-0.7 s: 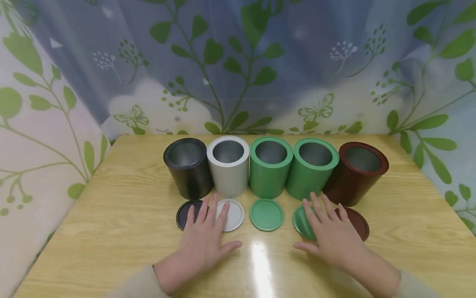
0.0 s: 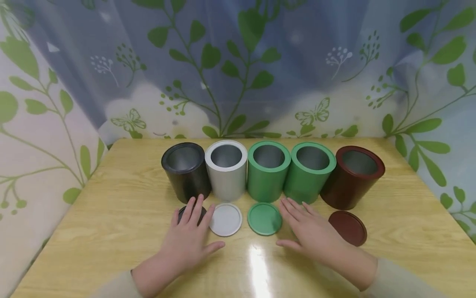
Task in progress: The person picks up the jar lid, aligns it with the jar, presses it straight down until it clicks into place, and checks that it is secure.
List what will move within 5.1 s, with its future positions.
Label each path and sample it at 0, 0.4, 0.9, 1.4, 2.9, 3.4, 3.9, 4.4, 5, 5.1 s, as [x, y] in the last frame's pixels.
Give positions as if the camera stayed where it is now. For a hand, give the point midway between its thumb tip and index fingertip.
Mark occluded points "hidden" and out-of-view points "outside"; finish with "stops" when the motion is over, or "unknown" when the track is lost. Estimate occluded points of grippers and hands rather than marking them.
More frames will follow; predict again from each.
black jar lid: [191, 218] [191, 218] [191, 218] [191, 218] [189, 220] [188, 217] [188, 210] [183, 204] [182, 187] [182, 184]
left hand: [220, 220] [209, 220] [197, 220] [195, 220] [194, 225] [194, 220] [194, 214] [190, 211] [188, 195] [190, 191]
right hand: [275, 218] [261, 216] [241, 216] [219, 220] [200, 221] [200, 217] [201, 211] [197, 206] [196, 191] [196, 187]

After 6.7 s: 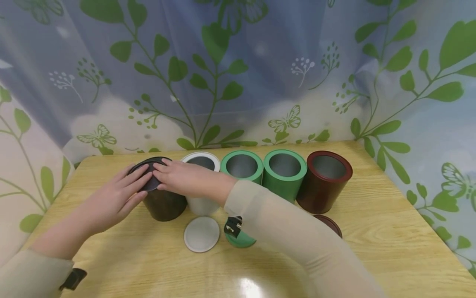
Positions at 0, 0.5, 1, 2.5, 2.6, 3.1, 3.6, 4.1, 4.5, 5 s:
left hand: [155, 183] [157, 179] [159, 178] [160, 176] [161, 176] [163, 175] [163, 176] [159, 182] [159, 183] [167, 179]

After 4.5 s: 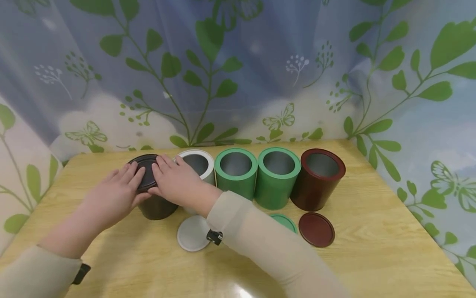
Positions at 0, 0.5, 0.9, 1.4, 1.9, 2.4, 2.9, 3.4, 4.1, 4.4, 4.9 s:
white jar lid: [195, 233] [195, 233] [195, 233] [195, 233] [195, 233] [195, 233] [195, 233] [195, 233] [192, 232] [191, 229] [188, 220]
left hand: [152, 182] [160, 178] [157, 180] [157, 198] [173, 223] [197, 231] [198, 232] [199, 234] [198, 233] [196, 231] [193, 224]
right hand: [156, 176] [155, 175] [155, 176] [161, 188] [188, 220] [205, 227] [205, 229] [204, 231] [199, 231] [199, 227] [197, 220]

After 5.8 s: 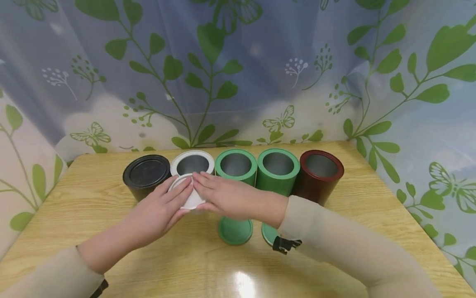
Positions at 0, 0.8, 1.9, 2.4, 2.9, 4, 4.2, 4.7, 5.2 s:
white jar lid: [189, 191] [191, 172] [192, 166] stops
left hand: [193, 195] [195, 178] [196, 169] [196, 169] [196, 170] [199, 177] stops
right hand: [199, 193] [198, 175] unknown

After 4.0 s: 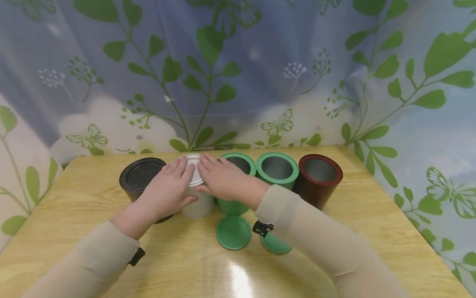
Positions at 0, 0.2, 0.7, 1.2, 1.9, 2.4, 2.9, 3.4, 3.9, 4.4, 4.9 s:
left hand: [197, 180] [196, 181] [196, 181] [197, 181] [203, 177] [202, 177] [199, 176] [201, 177] [198, 181] [193, 191] [195, 199]

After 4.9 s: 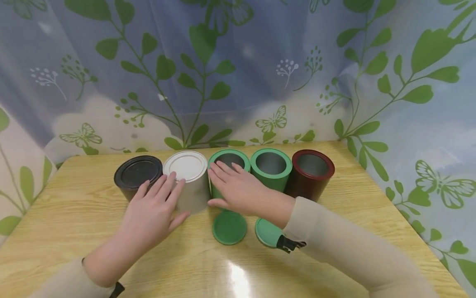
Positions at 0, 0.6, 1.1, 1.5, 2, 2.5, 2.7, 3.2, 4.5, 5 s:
green jar lid: [229, 227] [229, 227] [229, 227] [229, 227] [229, 227] [230, 228] [229, 229] [226, 229] [228, 213] [229, 195]
left hand: [189, 194] [196, 204] [204, 216] [209, 221] [219, 230] [226, 229] [227, 230] [226, 230] [228, 215] [229, 198]
right hand: [210, 184] [224, 193] [234, 200] [243, 210] [244, 223] [239, 226] [237, 228] [232, 229] [235, 215] [237, 200]

